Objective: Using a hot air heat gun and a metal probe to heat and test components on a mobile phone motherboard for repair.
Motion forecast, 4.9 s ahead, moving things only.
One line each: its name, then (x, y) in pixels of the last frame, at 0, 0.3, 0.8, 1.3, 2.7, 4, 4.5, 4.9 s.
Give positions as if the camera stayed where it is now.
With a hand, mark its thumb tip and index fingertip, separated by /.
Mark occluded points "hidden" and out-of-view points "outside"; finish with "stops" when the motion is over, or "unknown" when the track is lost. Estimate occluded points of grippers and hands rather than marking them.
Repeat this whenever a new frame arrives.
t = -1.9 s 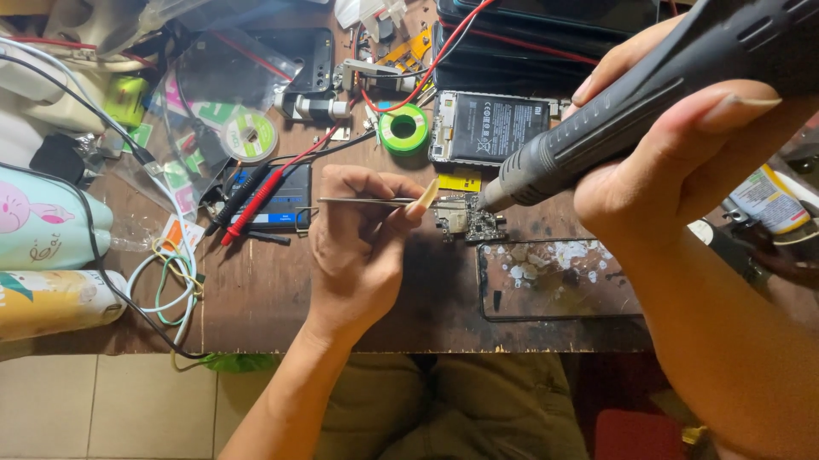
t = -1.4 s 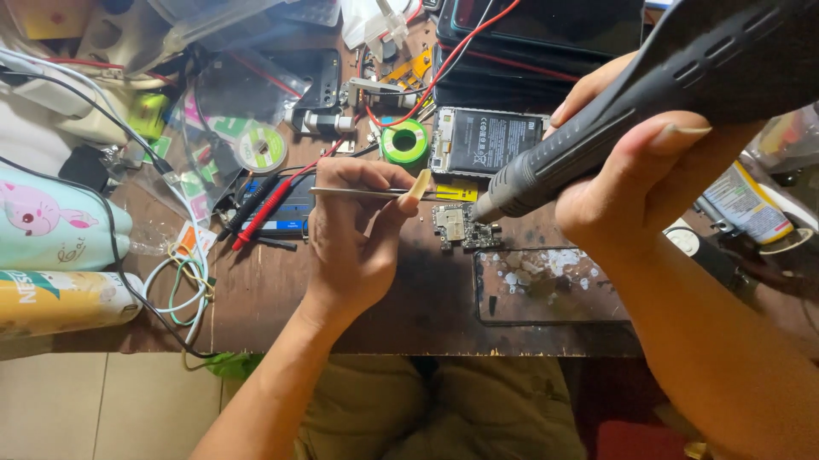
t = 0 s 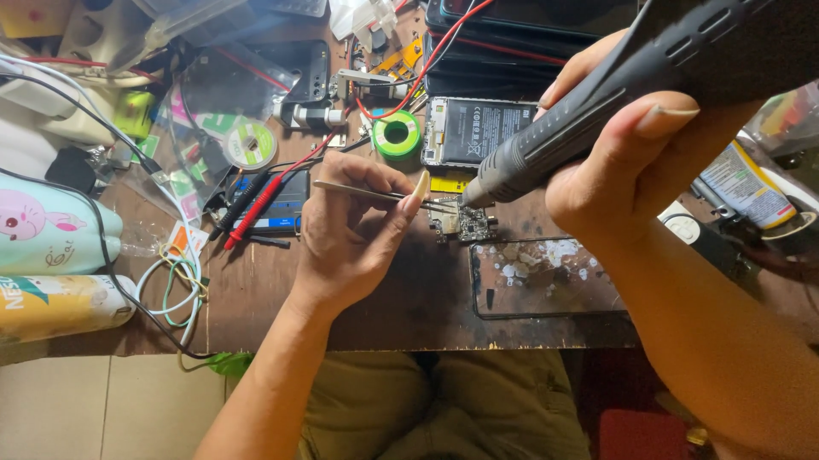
black hot air gun: (627, 87) (626, 87) (630, 87) (633, 84) (638, 86) (586, 119) (597, 115) (592, 119)
right hand: (649, 97)/(733, 14) (644, 93)/(738, 11) (644, 95)/(714, 6) (662, 92)/(711, 4) (702, 93)/(755, 11) (675, 92)/(631, 91) (699, 77)/(627, 107) (678, 93)/(646, 96)

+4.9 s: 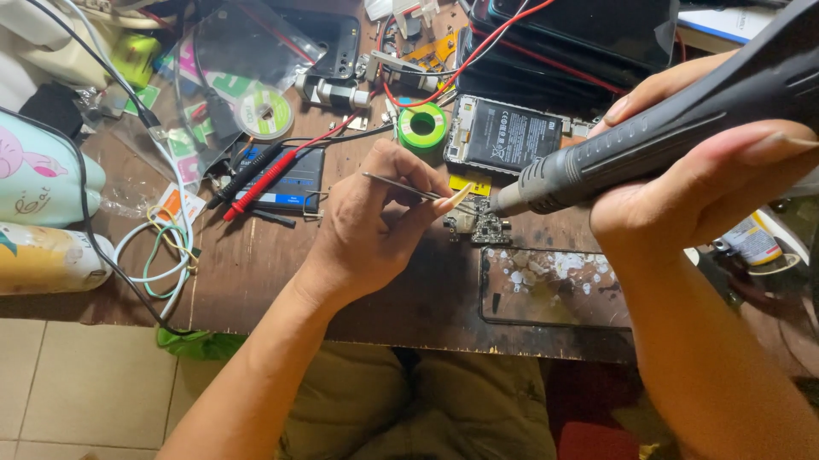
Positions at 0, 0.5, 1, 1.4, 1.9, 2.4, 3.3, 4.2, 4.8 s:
right hand: (779, 118)/(716, 119) (782, 119)/(723, 117) (772, 114)/(716, 114) (769, 118)/(717, 118) (806, 106)/(650, 146) (779, 115)/(719, 118) (752, 127)/(724, 91) (751, 132)/(793, 53) (761, 125)/(726, 102)

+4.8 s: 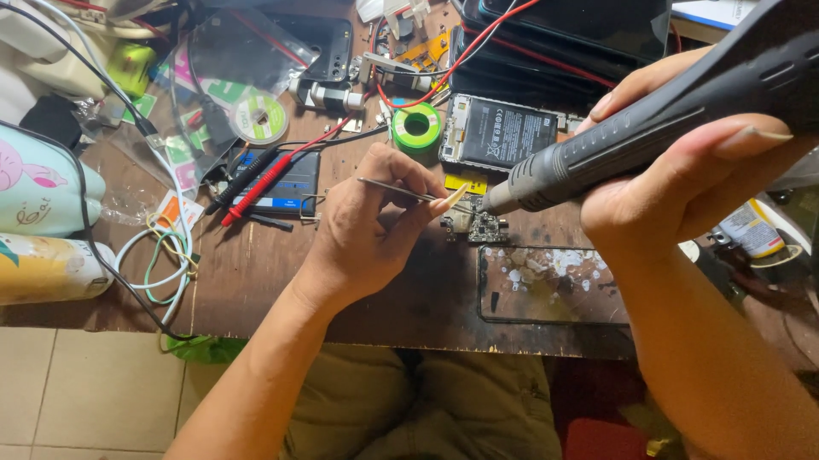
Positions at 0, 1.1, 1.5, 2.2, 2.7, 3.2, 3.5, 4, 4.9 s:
black hot air gun: (653, 126) (653, 127) (654, 126) (654, 126) (654, 126) (667, 127) (682, 137) (676, 129) (661, 122)
thin metal tweezers: (415, 194) (417, 196) (416, 196) (418, 196) (417, 196) (407, 192) (395, 185) (400, 187) (413, 193)
left hand: (439, 200)/(420, 190) (440, 202)/(421, 192) (440, 201)/(424, 191) (442, 201)/(422, 193) (440, 201)/(421, 193) (437, 194)/(416, 190) (430, 189)/(400, 185) (434, 193)/(408, 187) (441, 200)/(419, 190)
right hand: (746, 118)/(713, 96) (761, 107)/(690, 112) (755, 116)/(705, 106) (752, 115)/(703, 106) (755, 114)/(706, 105) (805, 104)/(714, 128) (809, 94)/(702, 104) outside/(673, 136) (760, 110)/(712, 106)

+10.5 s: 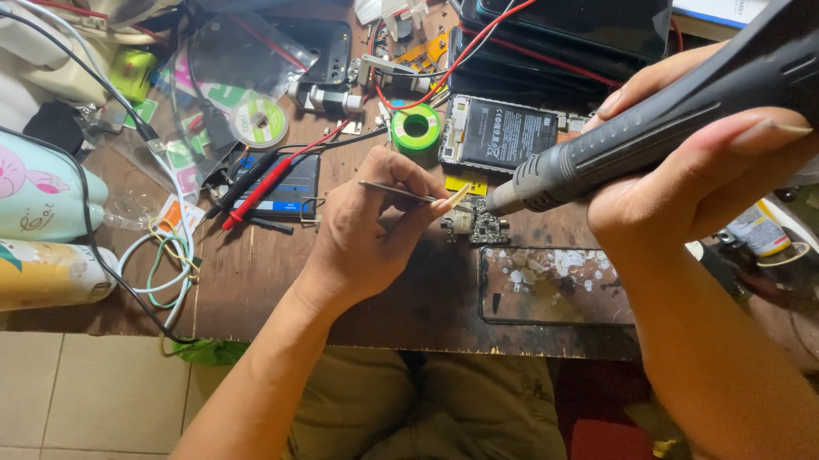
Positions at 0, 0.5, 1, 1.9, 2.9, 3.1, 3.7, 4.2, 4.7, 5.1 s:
right hand: (762, 108)/(707, 110) (761, 109)/(709, 106) (766, 108)/(710, 107) (761, 107)/(712, 106) (758, 110)/(715, 106) (758, 110)/(723, 109) (758, 104)/(716, 108) (764, 108)/(724, 102) (764, 104)/(715, 100) (766, 108)/(728, 81)

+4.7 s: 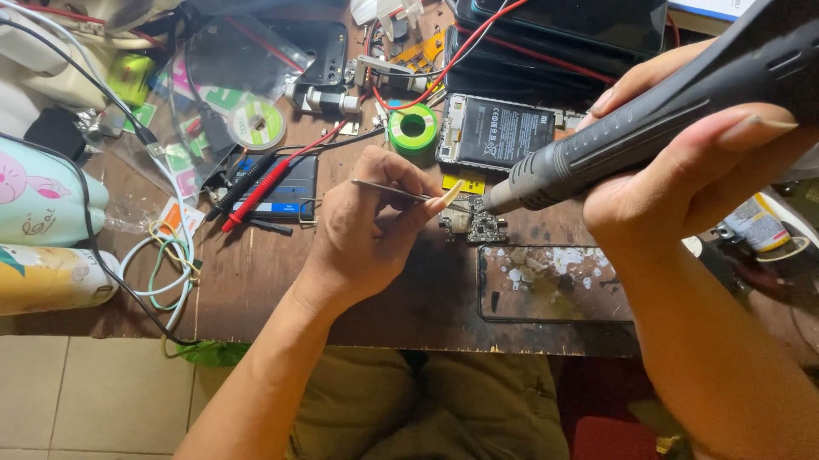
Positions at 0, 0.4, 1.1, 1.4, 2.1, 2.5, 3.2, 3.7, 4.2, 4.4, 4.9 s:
black hot air gun: (653, 120) (656, 120) (655, 122) (654, 122) (655, 122) (658, 119) (657, 121) (665, 116) (681, 111) (690, 105) (689, 107)
thin metal tweezers: (409, 194) (410, 195) (411, 194) (413, 194) (414, 195) (412, 194) (406, 191) (410, 194) (418, 206) (421, 203) (425, 205)
left hand: (436, 199)/(413, 192) (438, 200)/(412, 191) (439, 198)/(414, 190) (440, 199)/(415, 192) (439, 199)/(416, 191) (440, 198)/(415, 190) (432, 194)/(408, 187) (439, 198)/(416, 190) (450, 210)/(427, 202) (457, 207)/(431, 200) (456, 207)/(441, 204)
right hand: (754, 101)/(707, 97) (756, 105)/(719, 77) (748, 107)/(715, 81) (754, 107)/(738, 53) (745, 110)/(726, 79) (757, 105)/(713, 93) (763, 105)/(718, 81) (774, 101)/(715, 106) (729, 94)/(730, 115) (769, 89)/(803, 28) (759, 101)/(759, 86)

